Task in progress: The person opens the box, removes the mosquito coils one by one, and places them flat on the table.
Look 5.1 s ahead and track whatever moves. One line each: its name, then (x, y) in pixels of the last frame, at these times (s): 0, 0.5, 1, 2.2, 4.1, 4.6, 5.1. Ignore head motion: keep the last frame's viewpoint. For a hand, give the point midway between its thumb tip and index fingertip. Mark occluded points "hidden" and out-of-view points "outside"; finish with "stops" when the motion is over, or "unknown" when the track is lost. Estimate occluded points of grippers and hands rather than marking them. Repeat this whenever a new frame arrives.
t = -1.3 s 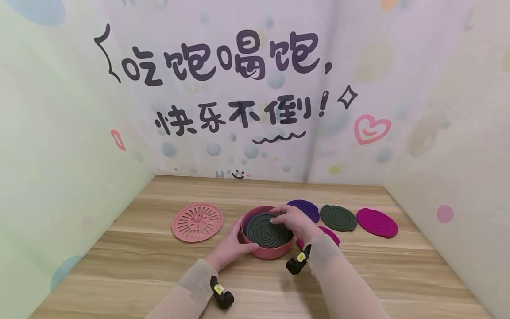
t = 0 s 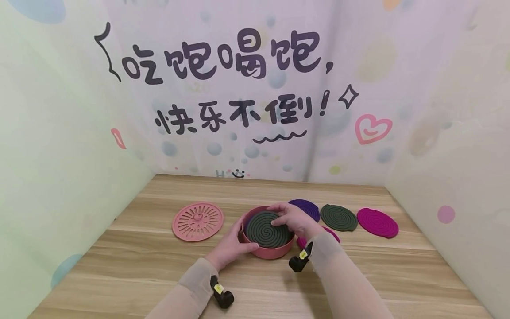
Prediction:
dark green mosquito coil: (268, 229) (268, 229) (270, 220) (322, 223) hidden hidden (362, 249)
right hand: (269, 216) (269, 214) (275, 208) (328, 213) unknown

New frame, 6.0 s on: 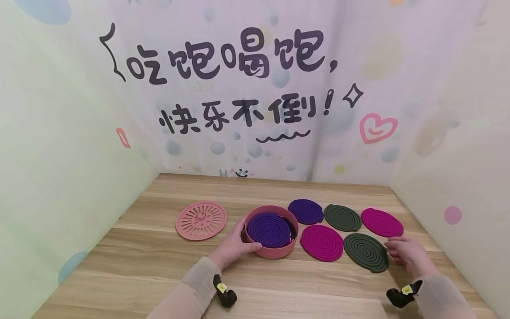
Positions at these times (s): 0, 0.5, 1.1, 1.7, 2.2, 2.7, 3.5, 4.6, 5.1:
right hand: (383, 242) (362, 221) (317, 205) (285, 206) (278, 209) stops

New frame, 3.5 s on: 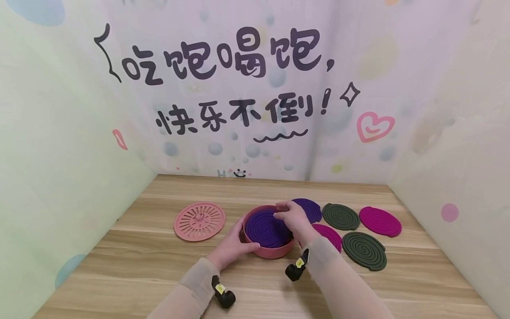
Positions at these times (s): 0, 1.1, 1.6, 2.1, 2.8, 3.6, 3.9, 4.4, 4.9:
purple mosquito coil: (267, 229) (266, 227) (266, 226) (265, 226) (266, 226) (266, 226) (266, 225) (278, 217) (302, 215)
right hand: (274, 209) (275, 212) (274, 212) (272, 213) (272, 212) (273, 212) (275, 211) (289, 206) (312, 206)

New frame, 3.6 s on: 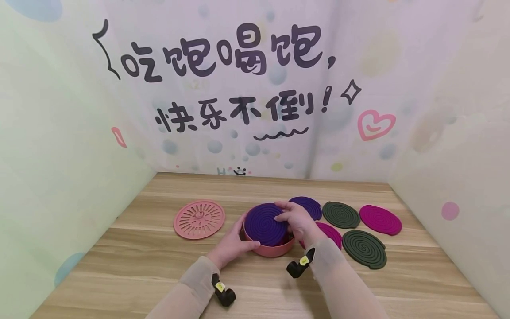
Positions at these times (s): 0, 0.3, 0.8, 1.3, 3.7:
purple mosquito coil: (266, 224) (267, 223) (278, 216) (303, 214) hidden
right hand: (273, 211) (276, 209) (289, 205) (313, 205) unknown

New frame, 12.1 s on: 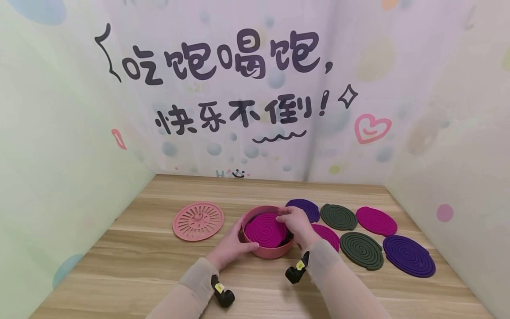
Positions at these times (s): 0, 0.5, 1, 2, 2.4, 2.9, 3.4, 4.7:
magenta mosquito coil: (265, 230) (266, 230) (264, 229) (265, 228) (265, 226) (269, 220) (285, 214) (321, 235)
right hand: (276, 214) (274, 216) (272, 216) (271, 216) (273, 214) (278, 207) (294, 205) (328, 223)

